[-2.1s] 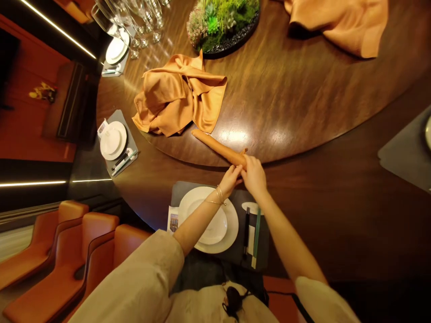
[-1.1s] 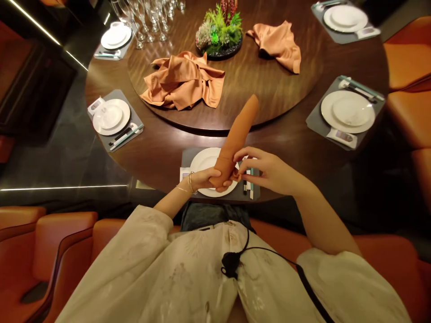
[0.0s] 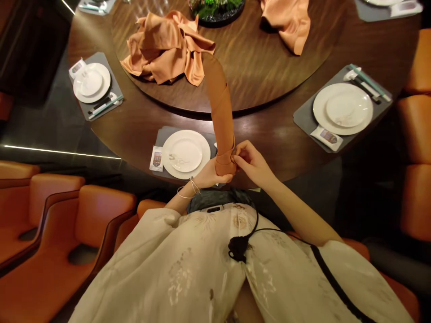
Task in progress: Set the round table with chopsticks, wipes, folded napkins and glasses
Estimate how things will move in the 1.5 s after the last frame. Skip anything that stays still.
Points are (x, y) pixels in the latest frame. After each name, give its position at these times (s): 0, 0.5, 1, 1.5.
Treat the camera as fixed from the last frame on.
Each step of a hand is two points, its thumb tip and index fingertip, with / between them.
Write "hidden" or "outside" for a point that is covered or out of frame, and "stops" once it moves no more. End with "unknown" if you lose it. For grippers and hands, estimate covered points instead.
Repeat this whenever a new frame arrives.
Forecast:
rolled orange napkin: (220, 117) (228, 115) (238, 119) (225, 170)
left hand: (236, 177)/(233, 166) (248, 172)/(242, 160) (242, 177)/(239, 158) (236, 181)/(235, 186)
right hand: (232, 156)/(236, 158) (245, 153)/(241, 154) (242, 166)/(238, 164) (241, 188)/(236, 190)

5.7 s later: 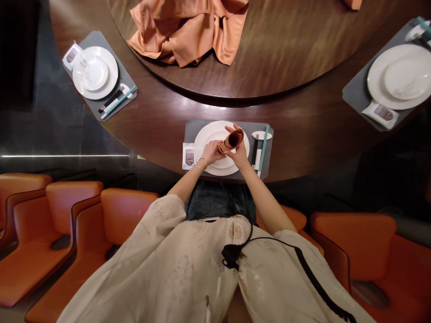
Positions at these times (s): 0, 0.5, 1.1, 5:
orange cloth napkin: (226, 29) (226, 29) (226, 29) (383, 24)
left hand: (224, 155)/(222, 143) (205, 156)/(203, 151) (271, 163)/(273, 167) outside
right hand: (223, 151)/(229, 127) (279, 142)/(277, 133) (315, 95)/(316, 81) outside

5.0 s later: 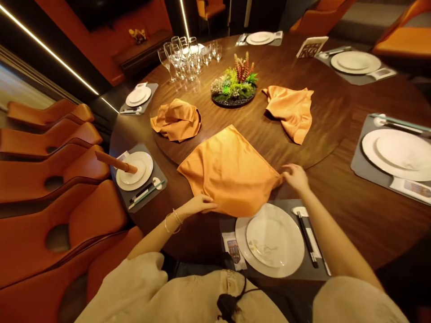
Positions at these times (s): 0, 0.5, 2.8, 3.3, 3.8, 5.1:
orange cloth napkin: (229, 172) (234, 172) (156, 267) (177, 237) (120, 261) (220, 151)
left hand: (220, 204)/(207, 211) (228, 147)/(229, 145) outside/(6, 300) outside unknown
right hand: (282, 170)/(278, 170) (232, 195)/(228, 197) (245, 268)/(250, 269) unknown

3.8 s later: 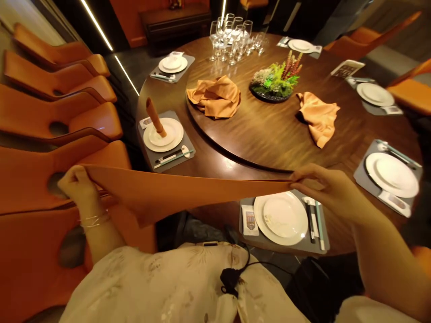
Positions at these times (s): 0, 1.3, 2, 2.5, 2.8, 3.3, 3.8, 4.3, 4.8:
orange cloth napkin: (185, 193) (255, 139) (249, 141) (251, 141) (251, 140) (256, 135) (252, 136) (260, 136) (257, 139)
right hand: (294, 186)/(291, 182) (302, 131)/(300, 132) (264, 117)/(263, 119) (278, 146)/(269, 147) (292, 139)/(288, 137) (250, 153)/(246, 154) (232, 157)/(231, 149) (248, 154)/(245, 147) (252, 157)/(247, 156)

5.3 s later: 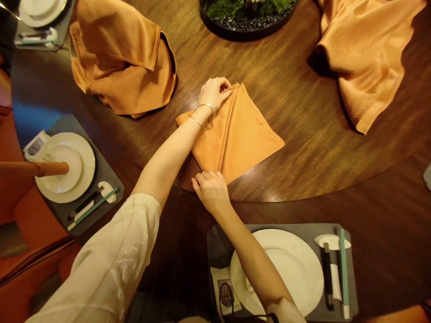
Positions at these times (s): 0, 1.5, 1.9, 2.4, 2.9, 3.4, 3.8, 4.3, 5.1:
left hand: (230, 93)/(228, 93) (191, 143)/(195, 144) (189, 142)/(191, 140) (190, 156)/(199, 156) (169, 131)/(178, 127) (208, 125)/(212, 128) (209, 125)/(215, 132) (214, 151)/(218, 141) (227, 183)/(235, 158)
right hand: (192, 178)/(196, 184) (261, 156)/(256, 154) (258, 152)/(259, 152) (226, 158)/(222, 157) (279, 167)/(274, 159) (246, 127)/(243, 132) (250, 124)/(242, 133) (233, 146)/(239, 147) (244, 133)/(248, 146)

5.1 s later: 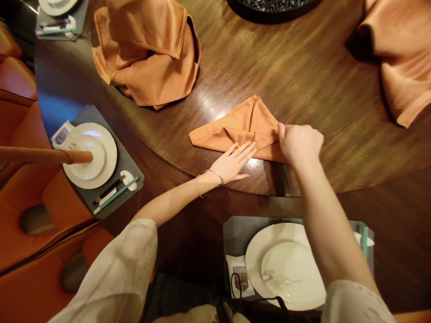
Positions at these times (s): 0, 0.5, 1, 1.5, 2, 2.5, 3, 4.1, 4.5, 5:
orange cloth napkin: (246, 131) (249, 133) (253, 136) (226, 154) (232, 154) (244, 156) (242, 160) (250, 166) (255, 172) (268, 196)
left hand: (247, 176)/(256, 150) (248, 169)/(255, 151) (257, 154)/(268, 145) (211, 166)/(209, 156) (218, 176)/(226, 156) (252, 196)/(255, 172) (189, 170)/(205, 170) (269, 179)/(258, 182) (268, 188)/(270, 175) (253, 184)/(253, 172)
right hand: (268, 125)/(271, 138) (268, 153)/(263, 154) (270, 154)/(268, 149) (252, 172)/(248, 168) (244, 197)/(244, 194) (276, 181)/(267, 177) (249, 183)/(243, 173) (262, 196)/(255, 196) (274, 201)/(262, 192) (273, 216)/(273, 200)

